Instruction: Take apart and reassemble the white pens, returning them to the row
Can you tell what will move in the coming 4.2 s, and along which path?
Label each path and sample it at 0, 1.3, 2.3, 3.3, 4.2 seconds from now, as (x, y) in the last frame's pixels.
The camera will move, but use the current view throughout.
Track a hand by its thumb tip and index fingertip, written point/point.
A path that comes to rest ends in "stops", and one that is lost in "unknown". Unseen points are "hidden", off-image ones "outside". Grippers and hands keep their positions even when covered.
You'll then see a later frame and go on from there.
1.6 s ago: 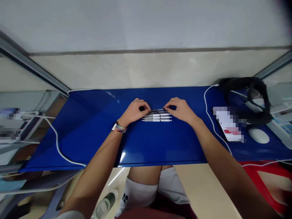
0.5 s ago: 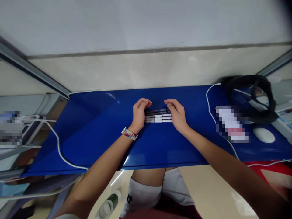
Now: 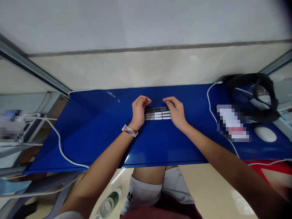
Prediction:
white pen with grey grip: (158, 119) (155, 118) (156, 117) (157, 118) (163, 103)
left hand: (145, 96)/(147, 102) (141, 92)/(143, 100) (141, 91)/(144, 100) (136, 90)/(138, 99) (148, 94)/(151, 100)
right hand: (167, 101)/(163, 102) (163, 103)/(160, 106) (165, 102)/(161, 105) (158, 121)/(157, 120) (165, 104)/(165, 104)

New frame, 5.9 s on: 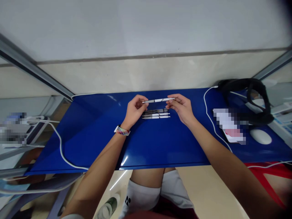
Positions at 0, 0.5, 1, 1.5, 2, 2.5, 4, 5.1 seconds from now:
left hand: (150, 103)/(148, 101) (150, 103)/(147, 101) (143, 97)/(143, 106) (146, 100)/(144, 98) (143, 97)/(142, 98) (141, 96)/(141, 98) (141, 96)/(141, 98) (145, 96)/(142, 112)
right hand: (168, 100)/(169, 98) (169, 99)/(169, 97) (169, 100)/(169, 98) (174, 97)/(172, 95) (178, 96)/(176, 94) (179, 96)/(177, 94) (180, 95)/(178, 94) (169, 100)/(166, 99)

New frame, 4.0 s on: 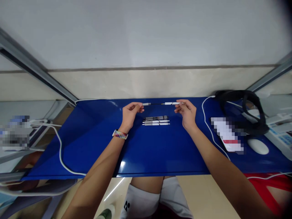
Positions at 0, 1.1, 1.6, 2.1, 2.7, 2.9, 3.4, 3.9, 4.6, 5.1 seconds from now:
white pen with grey grip: (162, 104) (157, 109) (157, 108) stops
left hand: (142, 103)/(142, 106) (146, 103)/(143, 118) (147, 105)/(145, 113) (147, 104)/(140, 119) (150, 109)/(150, 108) (152, 112)/(149, 104) (149, 108)/(147, 109) (149, 108)/(147, 109) (150, 109)/(147, 109) (150, 110)/(148, 109)
right hand: (179, 104)/(177, 102) (169, 108)/(166, 107) (168, 108)/(165, 107) (169, 108)/(167, 106) stops

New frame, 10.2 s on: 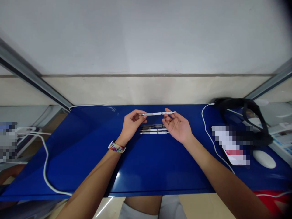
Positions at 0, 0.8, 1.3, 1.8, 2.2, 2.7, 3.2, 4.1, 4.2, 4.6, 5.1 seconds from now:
white pen with grey grip: (157, 114) (157, 114) (156, 115) (156, 116) (156, 117) (156, 119) (156, 124) (155, 125) (155, 125) (155, 126) (152, 126)
left hand: (147, 116)/(146, 114) (148, 116)/(146, 114) (148, 116)/(146, 114) (148, 116)/(146, 114) (147, 116)/(144, 115) (147, 120)/(147, 118) (145, 123)/(147, 124) (151, 127)/(150, 124) (151, 128)/(150, 124) (150, 124)/(152, 124) (144, 114)/(148, 119)
right hand: (172, 112)/(168, 109) (173, 111)/(168, 108) (172, 112)/(169, 109) (172, 112)/(168, 109) (170, 113)/(166, 110) (167, 118)/(163, 116) (166, 121)/(161, 122) (162, 126)/(159, 121) (163, 124)/(160, 120) (166, 122)/(161, 122) (166, 119)/(161, 117)

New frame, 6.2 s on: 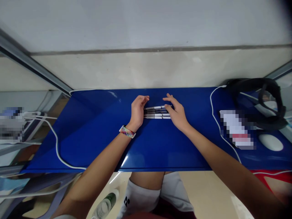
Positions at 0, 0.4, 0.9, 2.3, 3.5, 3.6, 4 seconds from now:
white pen with grey grip: (158, 117) (158, 117) (158, 123) (162, 101) (164, 100) (164, 100) (161, 97)
left hand: (143, 96)/(147, 102) (143, 96)/(146, 101) (140, 94)/(143, 101) (154, 101)/(153, 105) (150, 98)/(150, 108) (149, 96)/(148, 108) (148, 99)/(146, 96)
right hand: (166, 105)/(162, 100) (162, 117)/(159, 119) (160, 124)/(161, 123) (170, 100)/(171, 98) (171, 100)/(172, 98) (172, 100)/(172, 98) (176, 97)/(175, 95)

